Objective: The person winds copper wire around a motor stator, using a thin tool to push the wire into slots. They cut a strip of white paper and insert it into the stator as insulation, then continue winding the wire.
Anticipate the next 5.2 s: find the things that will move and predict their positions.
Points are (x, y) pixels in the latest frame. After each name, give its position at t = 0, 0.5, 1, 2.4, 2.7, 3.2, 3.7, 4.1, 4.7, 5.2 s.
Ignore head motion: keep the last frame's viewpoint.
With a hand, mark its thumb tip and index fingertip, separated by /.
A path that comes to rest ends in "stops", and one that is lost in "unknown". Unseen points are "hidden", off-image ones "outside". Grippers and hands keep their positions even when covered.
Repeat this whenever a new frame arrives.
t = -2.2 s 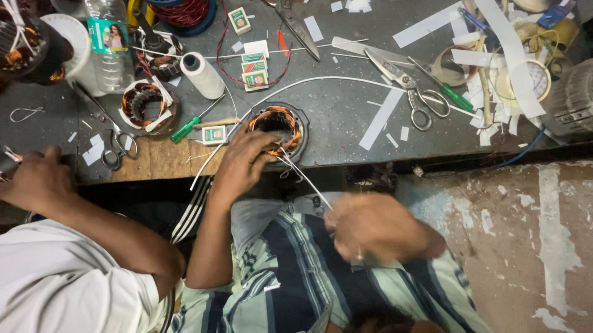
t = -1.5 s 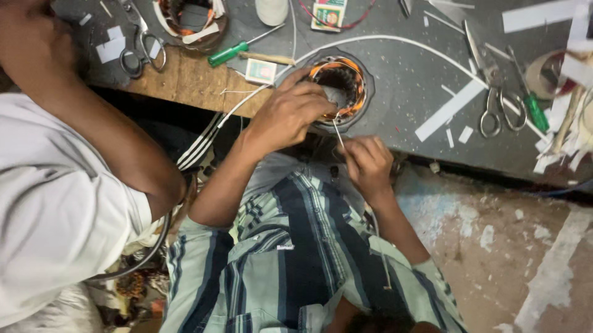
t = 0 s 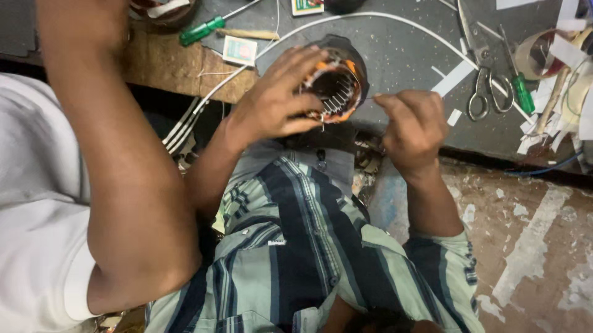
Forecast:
copper-wound motor stator in dark housing: (332, 83) (342, 92) (331, 77) (328, 73) (327, 78) (326, 69) (328, 81) stops
white lacing thread: (323, 130) (332, 119) (341, 110) (348, 137) (346, 139) (340, 116) (322, 163) (326, 169) stops
left hand: (315, 126)/(316, 105) (326, 130)/(325, 118) (321, 115)/(325, 95) (316, 116)/(329, 107) (318, 119)/(328, 110) (328, 117)/(327, 102) (308, 114)/(339, 86) (310, 114)/(340, 81) (309, 104)/(336, 73) (308, 104)/(335, 74)
right hand: (394, 105)/(383, 96) (366, 120)/(360, 109) (339, 133)/(343, 131) (364, 163)/(369, 154) (343, 154)/(344, 153) (347, 129)/(346, 138) (389, 237)/(385, 233) (390, 80)/(373, 69) (362, 77)/(352, 68) (378, 59)/(372, 56)

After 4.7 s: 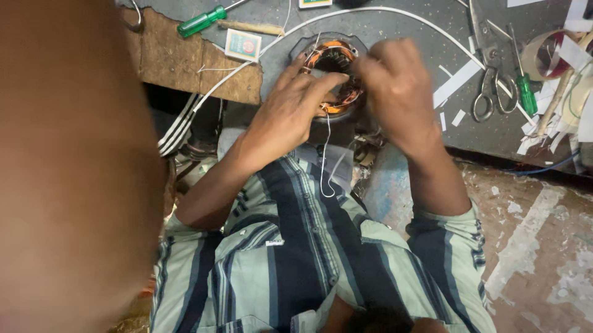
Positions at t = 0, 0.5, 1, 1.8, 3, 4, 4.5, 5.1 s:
copper-wound motor stator in dark housing: (330, 76) (332, 77) (331, 74) (347, 77) (341, 81) (328, 80) (333, 78) (325, 79)
white lacing thread: (327, 176) (328, 175) (329, 171) (408, 165) (327, 130) (347, 149) (365, 136) (336, 141)
left hand: (310, 105)/(340, 74) (309, 105)/(339, 76) (309, 103)/(340, 72) (322, 110)/(346, 104) (315, 106)/(319, 94) (325, 115)/(332, 85) (310, 112)/(327, 84) (292, 115)/(306, 102)
right hand: (367, 78)/(357, 69) (384, 60)/(378, 57) (368, 89)/(355, 88) outside/(462, 324) (330, 174)/(336, 170) (392, 79)/(380, 68) (368, 89)/(361, 76) (353, 219)/(361, 210)

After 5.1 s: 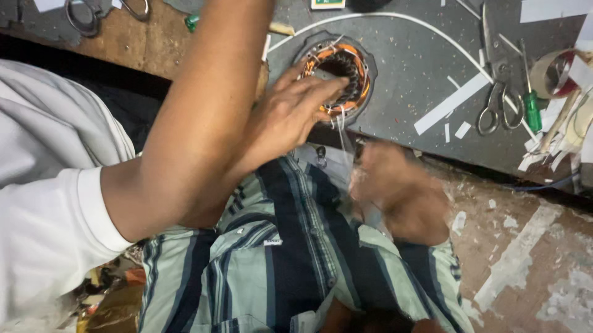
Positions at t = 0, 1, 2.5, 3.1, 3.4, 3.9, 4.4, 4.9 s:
copper-wound motor stator in dark housing: (336, 79) (338, 81) (326, 85) (343, 98) (341, 92) (335, 74) stops
white lacing thread: (345, 141) (372, 150) (327, 158) (340, 107) (346, 83) (342, 123) (333, 145) (361, 123)
left hand: (301, 112)/(316, 100) (320, 119)/(329, 113) (304, 122)/(312, 97) (319, 134)/(306, 127) (319, 139)/(321, 118) (324, 113)/(331, 100) (311, 114)/(326, 106) (317, 121)/(326, 110)
right hand: (357, 219)/(365, 211) (339, 177)/(363, 120) (385, 256)/(382, 253) (373, 125)/(365, 117) (364, 125)/(356, 118) (354, 164)/(350, 163) (352, 173)/(352, 168) (375, 143)/(361, 144)

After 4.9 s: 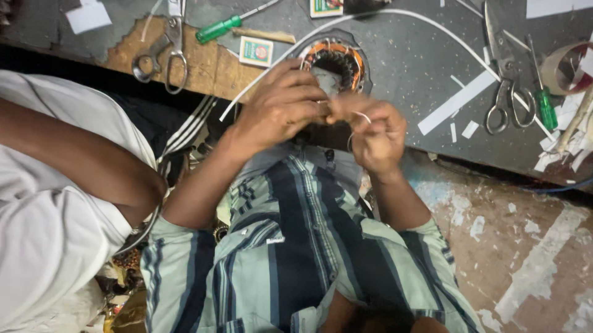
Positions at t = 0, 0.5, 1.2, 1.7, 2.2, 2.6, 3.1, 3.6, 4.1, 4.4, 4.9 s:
copper-wound motor stator in dark housing: (332, 70) (328, 79) (334, 73) (329, 76) (327, 79) (327, 78) (324, 74) (330, 75) (325, 84) (323, 84) (325, 75)
white lacing thread: (361, 117) (344, 146) (346, 147) (357, 133) (358, 135) (356, 136) (336, 127) (339, 130) (322, 133) (334, 129) (375, 152)
left hand: (319, 118)/(327, 107) (324, 119)/(324, 104) (313, 107)/(346, 77) (317, 106)/(342, 81) (310, 105)/(337, 80) (307, 106)/(336, 79) (310, 106)/(331, 83) (309, 117)/(331, 107) (312, 130)/(318, 108) (317, 126)/(318, 109) (323, 116)/(342, 82)
right hand: (375, 135)/(362, 138) (368, 182)/(371, 178) (408, 170)/(417, 157) (404, 89)/(411, 50) (386, 74)/(366, 66) (382, 87)/(360, 72) (360, 175)/(353, 166) (349, 147)/(362, 141) (327, 159)/(329, 164) (343, 161)/(353, 166) (437, 171)/(437, 166)

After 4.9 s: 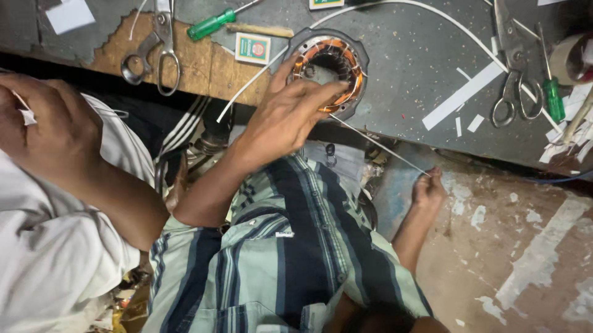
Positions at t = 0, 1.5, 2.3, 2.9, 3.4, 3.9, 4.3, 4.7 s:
copper-wound motor stator in dark housing: (326, 73) (342, 83) (326, 70) (323, 73) (319, 68) stops
white lacing thread: (380, 145) (357, 84) (359, 98) (342, 102) (349, 137) (338, 131) (331, 115) (347, 136)
left hand: (325, 115)/(344, 80) (332, 129)/(350, 103) (326, 115)/(330, 90) (322, 116)/(327, 90) (308, 101)/(319, 90) (314, 107)/(322, 98) (318, 118)/(315, 108) (322, 115)/(325, 96)
right hand: (445, 163)/(445, 158) (376, 104)/(365, 94) (333, 126)/(347, 117) (339, 118)/(335, 116) (375, 182)/(374, 179) (334, 150)/(330, 146) (361, 128)/(353, 134) (364, 173)/(368, 166)

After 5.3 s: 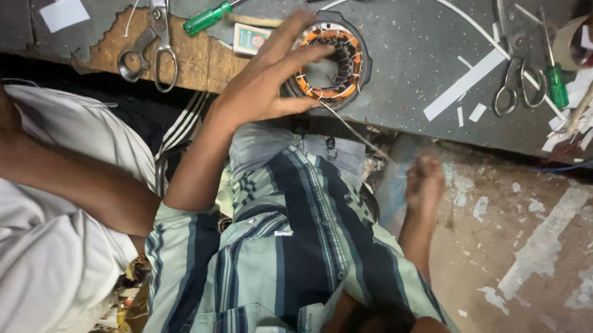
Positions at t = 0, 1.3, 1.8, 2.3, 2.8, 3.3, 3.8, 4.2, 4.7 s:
white lacing thread: (357, 134) (350, 102) (349, 129) (341, 116) (360, 105) (344, 111) (425, 127) (382, 113) (361, 106)
left hand: (311, 106)/(327, 59) (312, 107)/(313, 72) (309, 102)/(323, 87) (307, 104)/(330, 90) (312, 106)/(336, 97) (338, 103)/(334, 85) (315, 105)/(326, 97) (316, 98)/(343, 70) (313, 96)/(336, 61)
right hand: (424, 154)/(431, 152) (347, 124)/(336, 117) (358, 177)/(356, 173) (349, 126)/(350, 124) (385, 122)/(381, 125) (349, 136)/(351, 140) (538, 154)/(533, 154) (460, 121)/(464, 114) (381, 55)/(380, 48)

